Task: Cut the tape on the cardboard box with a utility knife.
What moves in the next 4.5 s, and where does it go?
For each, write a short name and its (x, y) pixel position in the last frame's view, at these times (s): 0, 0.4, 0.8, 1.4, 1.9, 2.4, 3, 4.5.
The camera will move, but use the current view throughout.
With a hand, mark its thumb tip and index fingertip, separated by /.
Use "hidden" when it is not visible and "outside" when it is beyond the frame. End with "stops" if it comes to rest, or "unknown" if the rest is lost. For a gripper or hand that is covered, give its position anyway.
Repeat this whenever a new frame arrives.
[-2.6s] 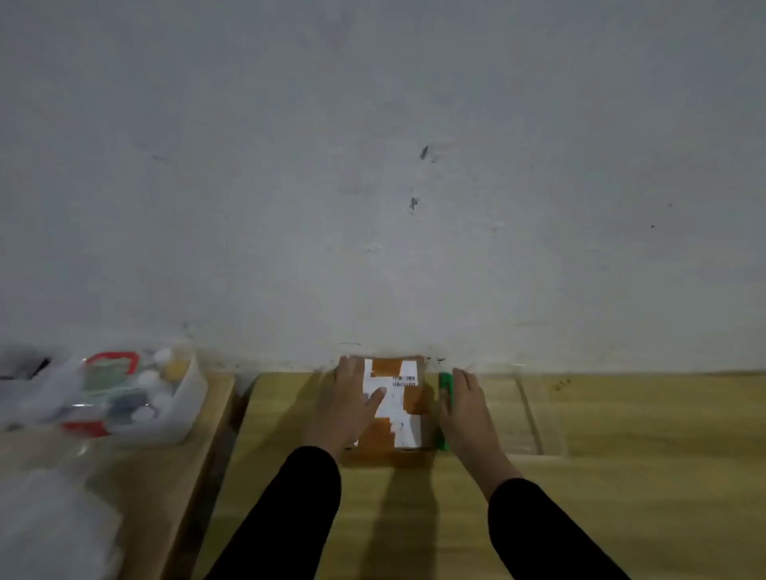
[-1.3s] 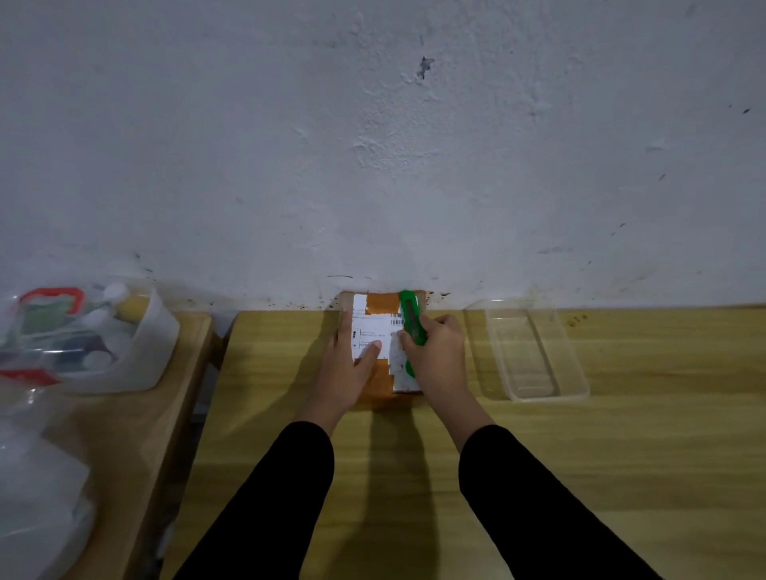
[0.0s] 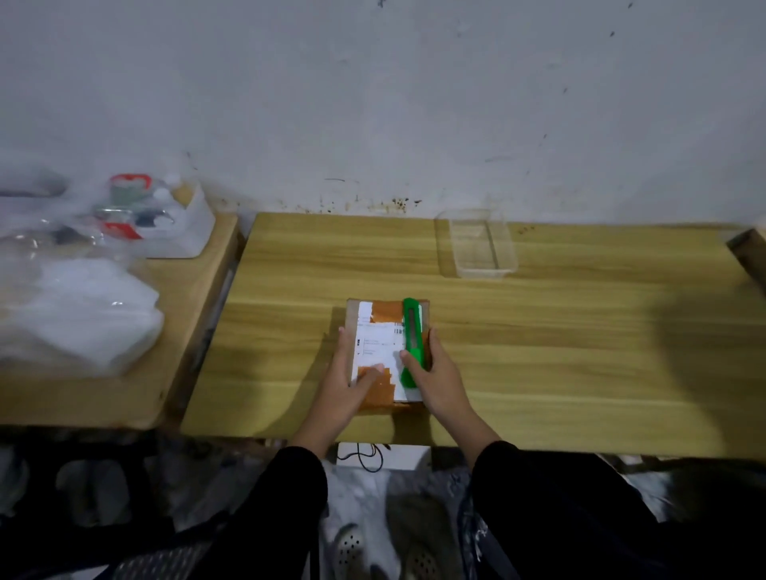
cardboard box with orange tape: (385, 353) (376, 337) (360, 298) (362, 290) (364, 290) (363, 291) (365, 291) (377, 295)
green utility knife: (412, 342) (441, 313) (425, 283) (423, 271) (425, 274) (424, 275) (424, 275) (446, 301)
left hand: (383, 368)/(343, 326) (359, 352)/(335, 309) (317, 282)/(299, 265) (328, 273)/(309, 255) (330, 273)/(308, 255) (329, 273)/(307, 256) (327, 275)/(307, 257) (364, 298)/(340, 277)
right hand: (402, 349)/(432, 324) (440, 328)/(449, 306) (427, 300)/(435, 275) (429, 278)/(431, 263) (434, 283)/(433, 267) (432, 282)/(434, 268) (434, 281)/(431, 272) (455, 309)/(459, 294)

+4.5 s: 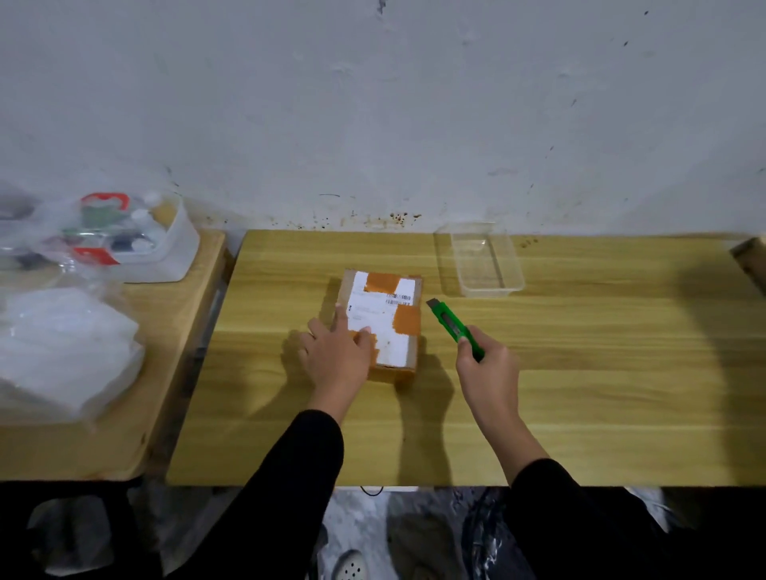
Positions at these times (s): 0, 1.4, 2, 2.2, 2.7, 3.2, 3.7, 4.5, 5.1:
cardboard box with orange tape: (379, 322) (400, 330) (401, 330) (402, 330) (404, 334) (379, 319) (382, 326) stops
green utility knife: (455, 328) (459, 321) (471, 354) (491, 353) (480, 322) (460, 322) (452, 321) (447, 325) (478, 352)
left hand: (366, 326)/(338, 302) (392, 340)/(354, 312) (390, 338)/(351, 312) (394, 339)/(361, 310) (410, 305)/(403, 269) (361, 322)/(317, 303) (365, 327)/(322, 306) (361, 326)/(316, 310) (366, 338)/(324, 311)
right hand: (466, 338)/(469, 320) (476, 334)/(470, 325) (493, 370)/(487, 348) (511, 368)/(506, 348) (492, 328)/(490, 311) (473, 328)/(475, 310) (464, 329)/(463, 310) (466, 346)/(460, 324) (491, 368)/(492, 346)

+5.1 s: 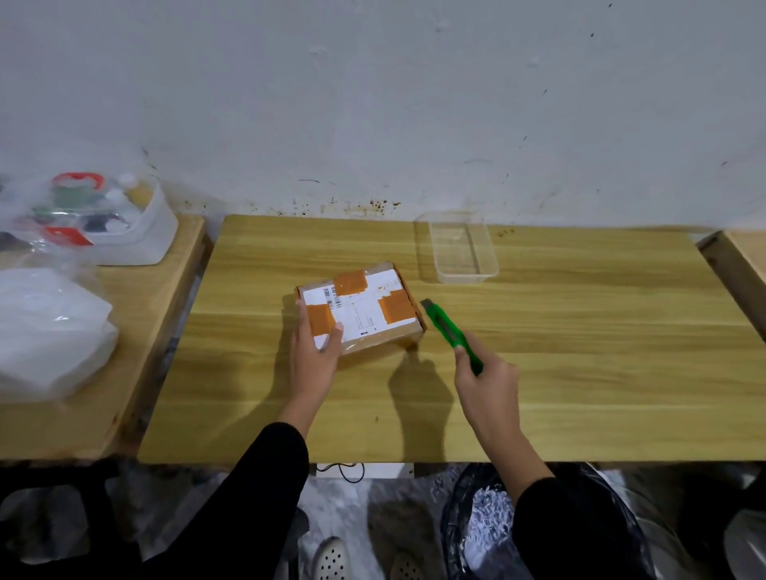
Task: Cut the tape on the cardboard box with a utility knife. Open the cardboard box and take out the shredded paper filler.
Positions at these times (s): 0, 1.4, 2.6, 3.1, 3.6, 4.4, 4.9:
cardboard box with orange tape: (360, 311) (317, 289) (318, 286) (315, 276) (309, 305) (363, 344) (363, 344)
green utility knife: (451, 335) (395, 258) (395, 241) (395, 231) stops
left hand: (339, 319)/(299, 293) (279, 243)/(289, 237) (287, 240)/(294, 233) (273, 246)/(272, 236) (268, 319)/(238, 306) (311, 342)/(304, 315) (310, 344)/(305, 317)
right hand: (459, 346)/(462, 326) (401, 269)/(408, 254) (385, 258)/(400, 241) (354, 221)/(354, 210) (374, 290)/(367, 276) (394, 373)/(389, 366) (382, 369)/(380, 366)

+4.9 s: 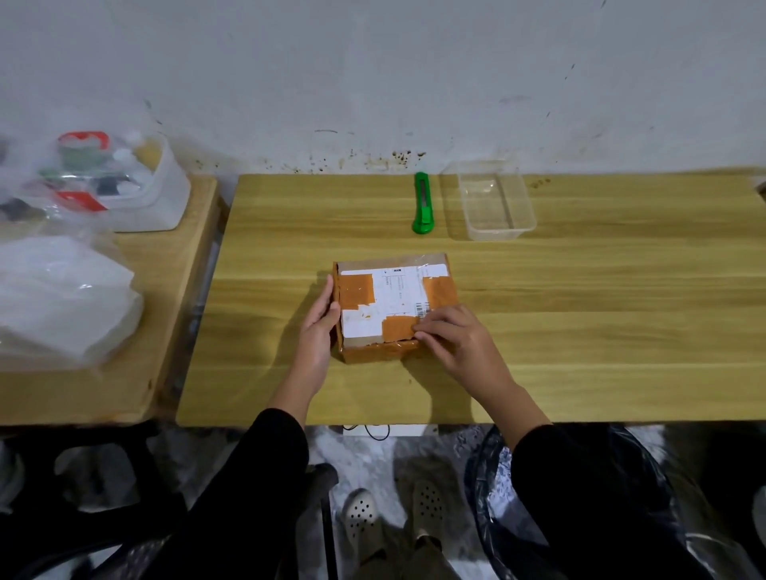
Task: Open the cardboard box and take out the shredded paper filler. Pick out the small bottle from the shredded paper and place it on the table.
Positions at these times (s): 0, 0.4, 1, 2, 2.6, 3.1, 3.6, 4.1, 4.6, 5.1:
cardboard box with orange tape: (394, 306) (391, 310) (399, 290) (408, 294) stops
white shredded paper filler: hidden (394, 316) (394, 316) (409, 312) (405, 322) (406, 323) (407, 310) (501, 259) (558, 321) (555, 316)
left hand: (340, 307)/(332, 279) (336, 301)/(331, 264) (360, 236)/(328, 192) (406, 297)/(397, 247) (403, 343)/(394, 287) (392, 332)/(395, 294) (389, 316)/(395, 284) (507, 274)/(511, 228) (578, 323)/(576, 279) (574, 296)/(584, 250)
right hand: (417, 331)/(414, 328) (426, 274)/(424, 273) (431, 213)/(440, 171) (420, 308)/(428, 253) (410, 338)/(406, 266) (416, 331)/(405, 281) (419, 318)/(412, 264) (517, 266)/(517, 206) (580, 324)/(587, 278) (621, 319)/(623, 281)

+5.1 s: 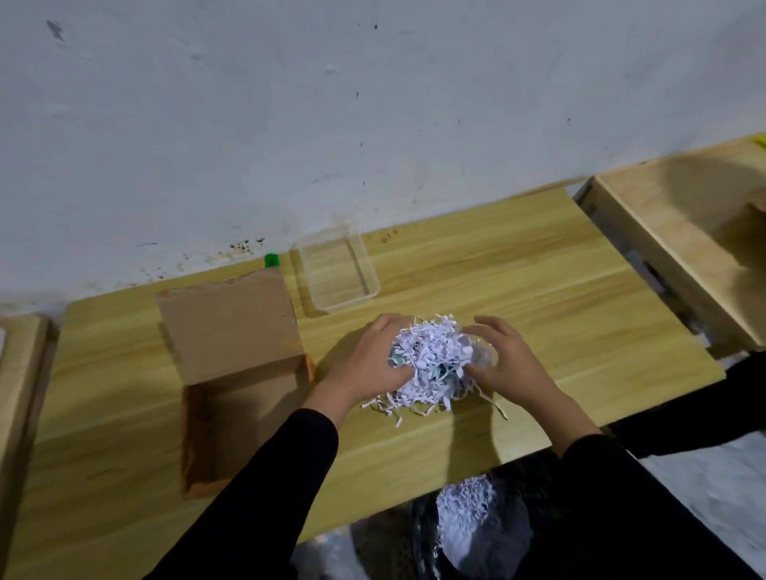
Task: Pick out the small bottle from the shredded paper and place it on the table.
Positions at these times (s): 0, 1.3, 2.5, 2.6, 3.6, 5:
white shredded paper filler: (431, 362) (435, 363) (429, 362) (430, 365) (424, 360) (429, 379)
small mint-green bottle with slim brown carton: hidden (409, 356) (416, 337) (424, 312) (415, 299) (415, 299)
left hand: (412, 362)/(414, 313) (407, 381)/(378, 333) (403, 383)/(375, 339) (404, 381)/(377, 339) (395, 374)/(380, 339) (430, 379)/(440, 350)
right hand: (466, 368)/(461, 328) (433, 361)/(420, 351) (412, 349)/(417, 317) (412, 323)/(427, 289) (423, 290)/(428, 267) (453, 401)/(458, 378)

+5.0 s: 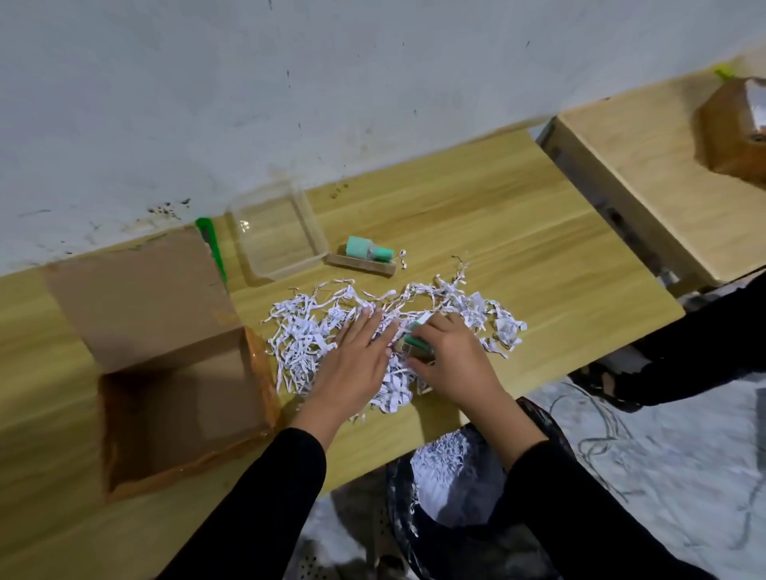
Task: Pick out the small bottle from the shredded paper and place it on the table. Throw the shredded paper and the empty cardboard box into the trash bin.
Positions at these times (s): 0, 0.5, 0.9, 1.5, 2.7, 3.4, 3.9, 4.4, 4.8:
white shredded paper filler: (385, 343) (384, 340) (353, 333) (374, 345) (386, 348) (385, 358) (383, 353) (441, 390) (573, 495)
small mint-green bottle with shiny gold carton: (416, 343) (435, 315) (411, 225) (424, 232) (442, 238) stops
left hand: (387, 343)/(396, 311) (385, 342)/(387, 306) (359, 337)/(358, 305) (390, 346)/(395, 315) (368, 324)/(365, 295) (376, 357)/(371, 317) (378, 366)/(368, 344) (429, 391)/(431, 366) (565, 489)/(557, 460)
right hand: (411, 364)/(417, 339) (435, 335)/(439, 313) (411, 222)/(421, 198) (427, 241)/(421, 232) (430, 295)/(416, 288) (383, 407)/(392, 307) (394, 374)/(390, 327) (452, 405)/(459, 376) (581, 505)/(598, 472)

